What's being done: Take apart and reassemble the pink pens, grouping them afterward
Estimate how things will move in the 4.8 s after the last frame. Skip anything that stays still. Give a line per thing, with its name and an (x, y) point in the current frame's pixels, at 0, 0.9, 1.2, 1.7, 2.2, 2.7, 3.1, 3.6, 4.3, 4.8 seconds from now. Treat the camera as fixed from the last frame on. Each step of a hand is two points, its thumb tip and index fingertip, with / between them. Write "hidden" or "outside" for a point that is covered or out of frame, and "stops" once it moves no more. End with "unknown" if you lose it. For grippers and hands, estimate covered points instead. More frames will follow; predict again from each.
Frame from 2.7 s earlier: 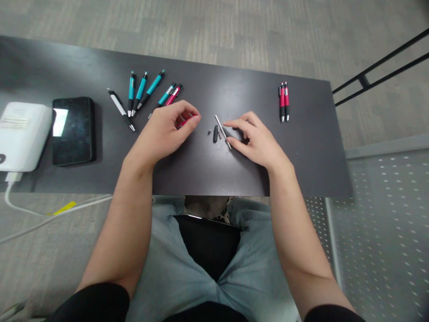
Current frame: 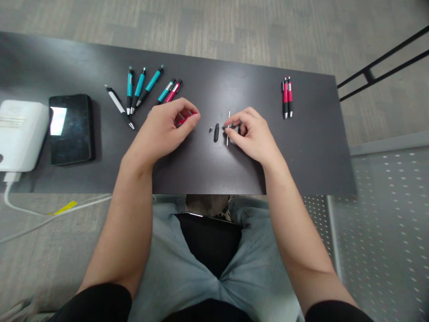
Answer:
pink pen barrel: (186, 118) (194, 112) (212, 113) (248, 122) (252, 131) (247, 133) (240, 125) (245, 121) (247, 128) (246, 133)
left hand: (200, 119)/(198, 121) (211, 113)/(200, 118) (232, 103)/(213, 109) (263, 122)/(239, 117) (216, 97)/(217, 102) (202, 99)/(189, 72) (185, 99)/(170, 72) (192, 101)/(173, 77) (208, 109)/(200, 103) (206, 119)/(204, 119)
right hand: (228, 131)/(224, 128) (221, 125)/(225, 128) (220, 137)/(218, 128) (256, 122)/(244, 121) (242, 130)/(245, 131) (241, 135)/(239, 136) (230, 131)/(233, 135) (223, 133)/(234, 136) (238, 137)/(244, 115) (239, 154)/(241, 119)

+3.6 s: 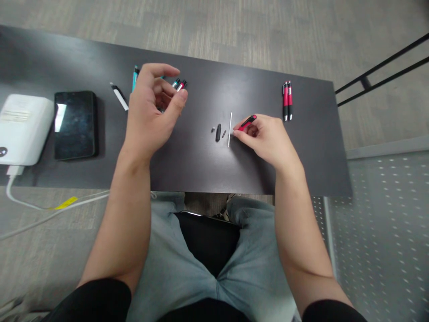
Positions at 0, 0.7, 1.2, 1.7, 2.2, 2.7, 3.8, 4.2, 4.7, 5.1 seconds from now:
pink pen barrel: (247, 123) (248, 129) (246, 134) (245, 133) (241, 133) (241, 133) (246, 141) (267, 125) (249, 128) (248, 133)
tiny white clicker piece: hidden (233, 134) (233, 134) (233, 134) (233, 134) (233, 134) (233, 133) (235, 121) (238, 110) (239, 126)
left hand: (198, 101)/(179, 78) (211, 109)/(203, 103) (209, 119)/(206, 119) (210, 120)/(206, 120) (209, 122)/(206, 123) (202, 135)/(208, 129) (231, 136)/(231, 134) (231, 123)/(231, 122) (239, 110)/(237, 111) (242, 126)/(233, 128)
right hand: (225, 133)/(236, 137) (239, 138)/(246, 116) (239, 154)/(243, 120) (241, 150)/(241, 115) (241, 154)/(246, 110) (249, 130)/(247, 121) (243, 147)/(242, 139) (266, 128)/(260, 127) (245, 133)/(239, 128) (241, 138)/(237, 132)

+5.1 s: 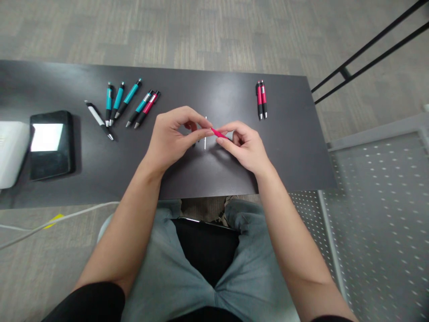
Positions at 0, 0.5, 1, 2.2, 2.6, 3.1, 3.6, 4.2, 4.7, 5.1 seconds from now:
pink pen barrel: (221, 135) (228, 127) (234, 120) (234, 125) (235, 125) (227, 131) (225, 133) (232, 125) (231, 127) (224, 130)
white ink refill: (205, 134) (206, 133) (220, 146) (200, 115) (200, 119) (213, 129) (212, 130) (223, 114) (220, 119) (214, 124)
small pen spring: (200, 138) (200, 138) (200, 138) (200, 138) (200, 138) (200, 138) (200, 138) (201, 138) (193, 111) (185, 102)
left hand: (214, 129)/(206, 131) (202, 134)/(199, 133) (204, 149)/(202, 153) (182, 117)/(184, 117) (182, 117)/(188, 119) (198, 127)/(199, 130) (198, 129)/(201, 129) (200, 140)/(198, 137) (193, 111)/(192, 110) (188, 100)/(183, 103)
right hand: (212, 140)/(214, 135) (220, 131)/(222, 126) (229, 127)/(230, 121) (230, 129)/(229, 125) (230, 129)/(229, 125) (218, 134)/(218, 131) (218, 136)/(216, 134) (225, 127)/(223, 124) (223, 129)/(223, 127) (219, 134)/(217, 132)

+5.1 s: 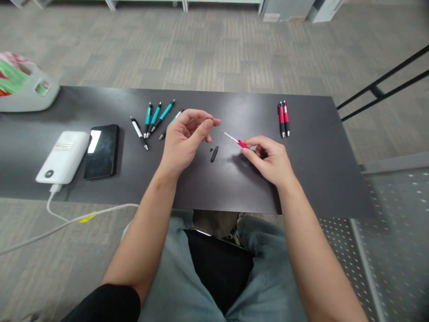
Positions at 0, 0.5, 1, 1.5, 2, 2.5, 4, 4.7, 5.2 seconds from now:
black pen grip: (214, 154) (214, 154) (214, 154) (214, 154) (218, 154) (215, 131) (225, 143) (230, 141) (231, 143)
small pen spring: (214, 123) (221, 129) (230, 138) (237, 133) (239, 131) (237, 131) hidden hidden hidden
left hand: (219, 121)/(212, 122) (225, 128)/(219, 126) (236, 138)/(226, 136) (228, 147)/(221, 138) (221, 164)/(219, 151) (217, 138)/(216, 132) (228, 149)/(222, 141) (233, 143)/(223, 140) (232, 144)/(224, 142)

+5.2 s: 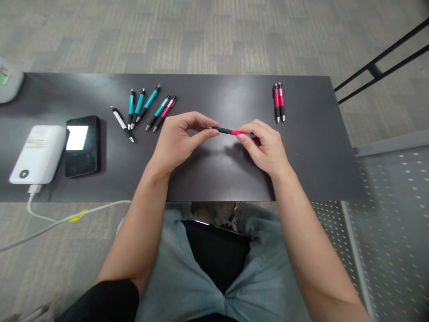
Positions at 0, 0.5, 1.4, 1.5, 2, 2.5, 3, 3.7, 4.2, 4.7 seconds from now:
pink pen barrel: (243, 134) (244, 136) (242, 138) (247, 139) (247, 140) (240, 138) (240, 139) (250, 129) (271, 119) (271, 119)
black pen grip: (223, 131) (225, 132) (226, 135) (226, 134) (226, 135) (226, 136) (226, 136) (222, 136) (245, 136) (248, 141)
left hand: (224, 132)/(216, 129) (229, 135)/(216, 134) (226, 137)/(219, 136) (226, 137)/(218, 136) (226, 137)/(219, 137) (228, 138)/(219, 136) (228, 139)/(220, 137) (223, 142)/(217, 138) (206, 125)/(199, 125) (210, 142)/(204, 141)
right hand: (235, 136)/(231, 137) (235, 136)/(232, 141) (235, 137)/(234, 141) (230, 143)/(234, 136) (231, 142)/(232, 139) (236, 136)/(233, 146) (233, 139)/(231, 145) (243, 130)/(251, 123) (267, 112)/(267, 98) (263, 114)/(264, 93)

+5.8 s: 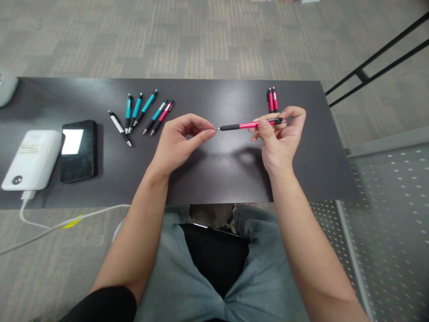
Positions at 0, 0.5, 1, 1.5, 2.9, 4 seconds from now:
pink pen barrel: (259, 123) (256, 126) (248, 130) (242, 137) (240, 139) (237, 142)
black pen grip: (230, 127) (225, 129) (222, 128) (220, 131) (224, 135) (224, 139)
left hand: (224, 133)/(208, 132) (225, 132)/(211, 132) (222, 129)/(211, 128) (215, 130)/(210, 129) (228, 134)/(212, 142) (224, 134)/(211, 144)
right hand: (261, 121)/(274, 116) (254, 125)/(271, 117) (237, 133)/(238, 129) (235, 135)/(236, 140) (232, 139)/(233, 142) (230, 141)/(230, 149)

